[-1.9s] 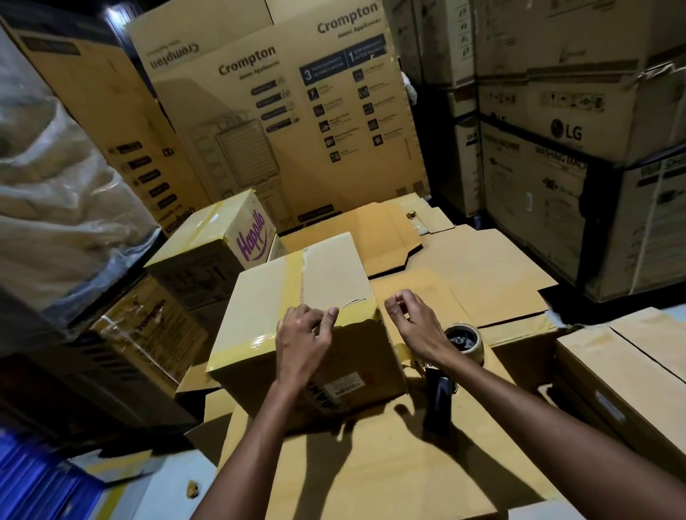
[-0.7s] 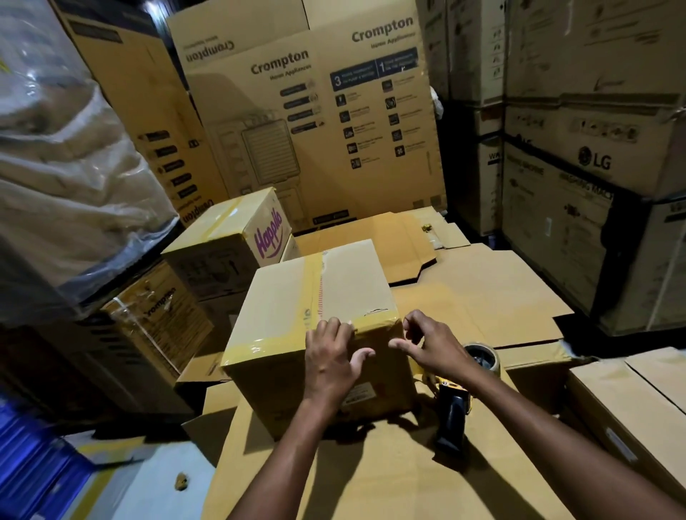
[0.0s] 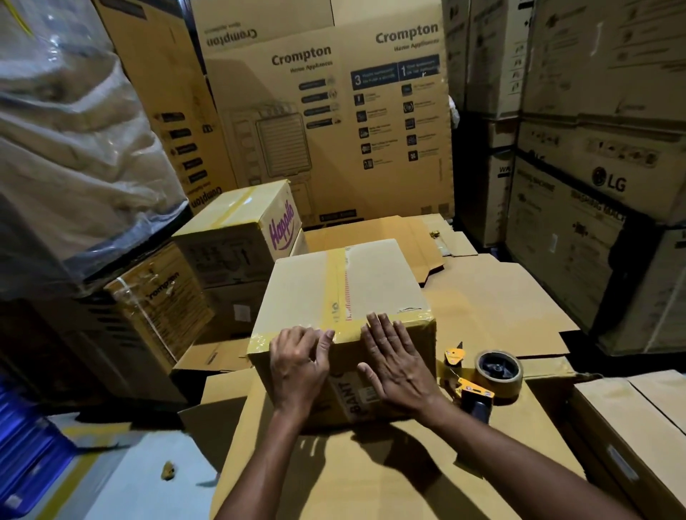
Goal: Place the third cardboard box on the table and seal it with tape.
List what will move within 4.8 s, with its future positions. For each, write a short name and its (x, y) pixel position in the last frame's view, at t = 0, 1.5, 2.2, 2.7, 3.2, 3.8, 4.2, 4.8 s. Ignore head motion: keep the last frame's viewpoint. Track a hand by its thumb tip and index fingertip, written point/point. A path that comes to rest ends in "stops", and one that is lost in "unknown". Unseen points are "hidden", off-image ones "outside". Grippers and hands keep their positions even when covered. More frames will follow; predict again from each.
cardboard box with yellow tape and barcode labels: (343, 327) (332, 332) (333, 334) (336, 333) (333, 335) (332, 336) (334, 334) (305, 335)
left hand: (328, 332)/(319, 339) (281, 345)/(241, 329) (253, 353)/(249, 351) (269, 372)/(263, 354) (274, 374)/(268, 340) (291, 372)/(272, 341) (332, 353)/(304, 326) (341, 353)/(324, 328)
right hand: (363, 361)/(368, 320) (310, 384)/(300, 343) (297, 377)/(286, 342) (298, 381)/(287, 342) (294, 387)/(280, 340) (407, 319)/(411, 307) (421, 303)/(427, 334) (338, 338)/(349, 357)

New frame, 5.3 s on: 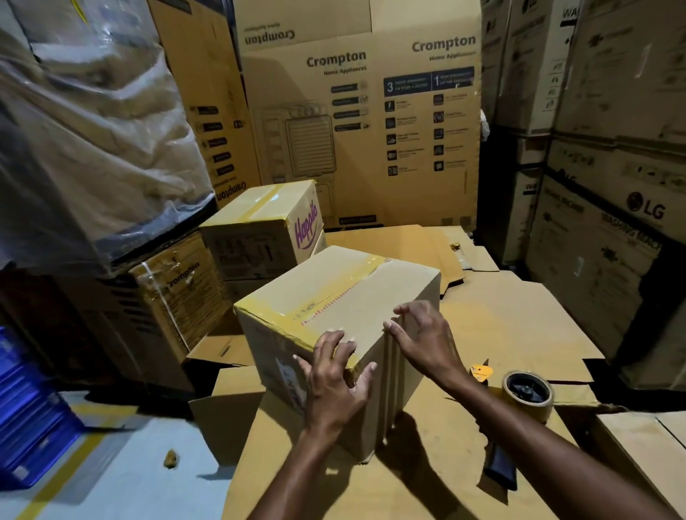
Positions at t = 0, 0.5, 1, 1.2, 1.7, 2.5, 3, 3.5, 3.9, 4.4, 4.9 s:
cardboard box with yellow tape and barcode labels: (341, 338) (349, 334) (362, 336) (359, 336) (356, 333) (357, 332) (355, 333) (356, 332) (362, 339) (363, 334) (362, 331)
left hand: (372, 365)/(359, 345) (293, 360)/(292, 320) (323, 304)/(312, 295) (347, 296)/(332, 283) (422, 294)/(411, 278) (431, 295)/(431, 286) (456, 308)/(436, 294) (437, 348)/(429, 308) (337, 367)/(366, 338) (312, 357)/(345, 328) (303, 363)/(321, 318)
right hand: (387, 324)/(395, 314) (404, 297)/(428, 290) (418, 313)/(442, 303) (419, 312)/(445, 294) (420, 312)/(443, 295) (422, 311)/(444, 297) (471, 312)/(438, 314) (460, 306)/(443, 310) (428, 277)/(452, 267) (430, 297)/(453, 291) (433, 319)/(451, 318)

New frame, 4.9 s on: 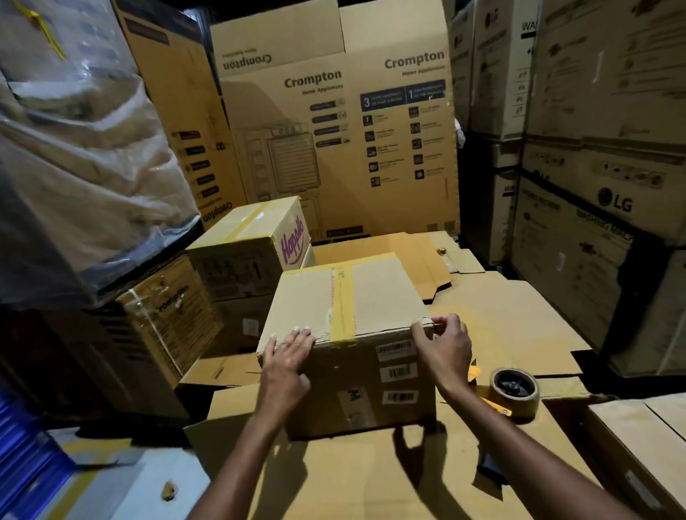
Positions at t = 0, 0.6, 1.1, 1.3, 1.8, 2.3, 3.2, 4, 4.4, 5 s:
cardboard box with yellow tape and barcode labels: (348, 341) (352, 337) (361, 333) (363, 333) (363, 334) (350, 338) (334, 352) stops
orange and black tape dispenser: (499, 407) (508, 400) (512, 389) (523, 385) (535, 380) (478, 281) (342, 292) (317, 298) (305, 308) (303, 320)
left hand: (293, 377)/(308, 331) (425, 366)/(387, 323) (428, 373)/(387, 323) (427, 372)/(387, 323) (429, 367)/(391, 326) (407, 353)/(387, 327) (307, 315)/(315, 322) (252, 333)/(253, 336) (249, 347)/(252, 352) (250, 351)/(254, 355)
right hand: (416, 323)/(433, 321) (483, 415)/(512, 391) (486, 403)/(485, 410) (492, 392)/(495, 399) (507, 393)/(523, 401) (455, 306)/(477, 312) (357, 327)/(368, 331) (345, 329)/(360, 329) stops

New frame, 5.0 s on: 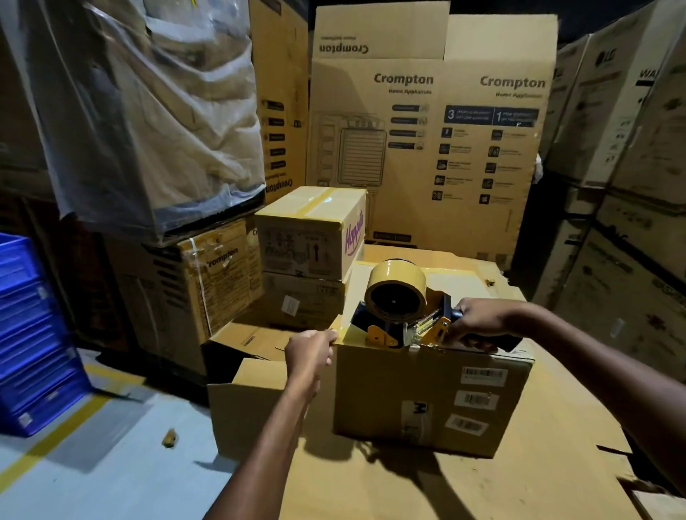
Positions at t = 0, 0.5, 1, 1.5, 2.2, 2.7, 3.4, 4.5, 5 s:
cardboard box with yellow tape and barcode labels: (427, 362) (428, 362) (424, 360) (426, 360) (440, 355) (441, 356) (451, 355) (477, 351) (478, 353)
orange and black tape dispenser: (405, 317) (405, 317) (406, 318) (405, 319) (495, 331) (501, 332) (569, 344) (588, 379) (606, 438)
left hand: (330, 332)/(333, 338) (325, 330)/(327, 356) (318, 345)/(318, 330) (333, 369)/(343, 338) (355, 369)/(353, 339) (425, 379)/(422, 347) (435, 374)/(423, 349) (479, 381)/(485, 359) (479, 381)/(484, 357)
right hand: (446, 340)/(463, 343) (445, 339)/(460, 341) (442, 346)/(458, 345) (440, 345)/(454, 347) (532, 358)/(545, 360) (538, 359)/(557, 364) (605, 383)/(628, 386) (632, 427)/(635, 432) (597, 484)/(624, 486)

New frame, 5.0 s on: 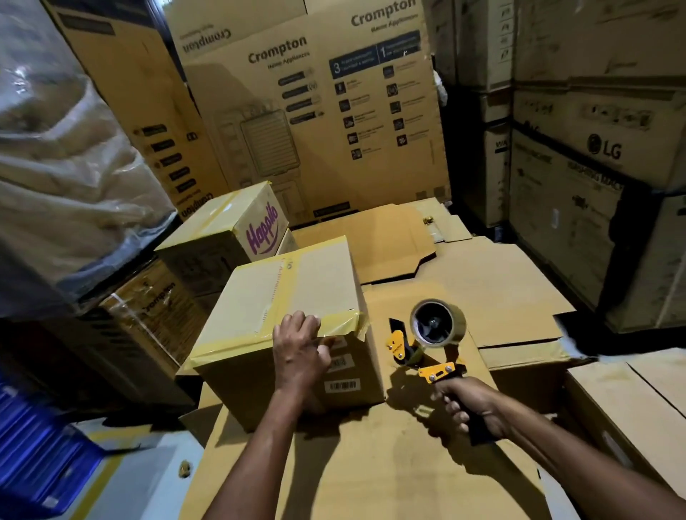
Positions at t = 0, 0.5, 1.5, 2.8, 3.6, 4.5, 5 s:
orange and black tape dispenser: (437, 359) (440, 380) stops
left hand: (319, 351)/(317, 328) (320, 350)/(316, 328) (341, 348)/(317, 327) (347, 340)/(317, 328) (326, 332)/(320, 326) (335, 319)/(318, 327) (334, 338)/(317, 329)
right hand: (436, 401)/(450, 397) (413, 399)/(427, 403) (371, 306)/(360, 326) (364, 305)/(365, 328) (349, 339)/(365, 302) (353, 360)/(367, 325) (345, 358)/(348, 324)

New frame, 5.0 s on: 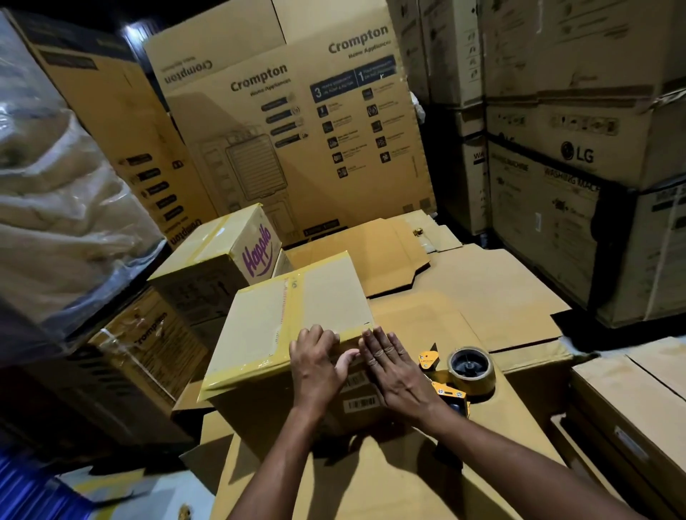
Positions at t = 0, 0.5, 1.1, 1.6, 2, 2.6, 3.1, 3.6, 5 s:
cardboard box with yellow tape and barcode labels: (298, 348) (290, 353) (284, 355) stops
left hand: (352, 354)/(335, 346) (321, 364)/(311, 337) (294, 365)/(290, 346) (294, 389)/(281, 359) (295, 404)/(281, 372) (282, 407)/(259, 376) (251, 410)/(221, 386) (206, 390)/(197, 378) (262, 383)/(249, 359)
right hand: (365, 374)/(364, 338) (353, 385)/(347, 340) (316, 395)/(314, 354) (306, 384)/(300, 342) (302, 379)/(299, 342) (300, 380)/(299, 343) (298, 381)/(300, 343) (299, 382)/(301, 343) (267, 378)/(267, 355)

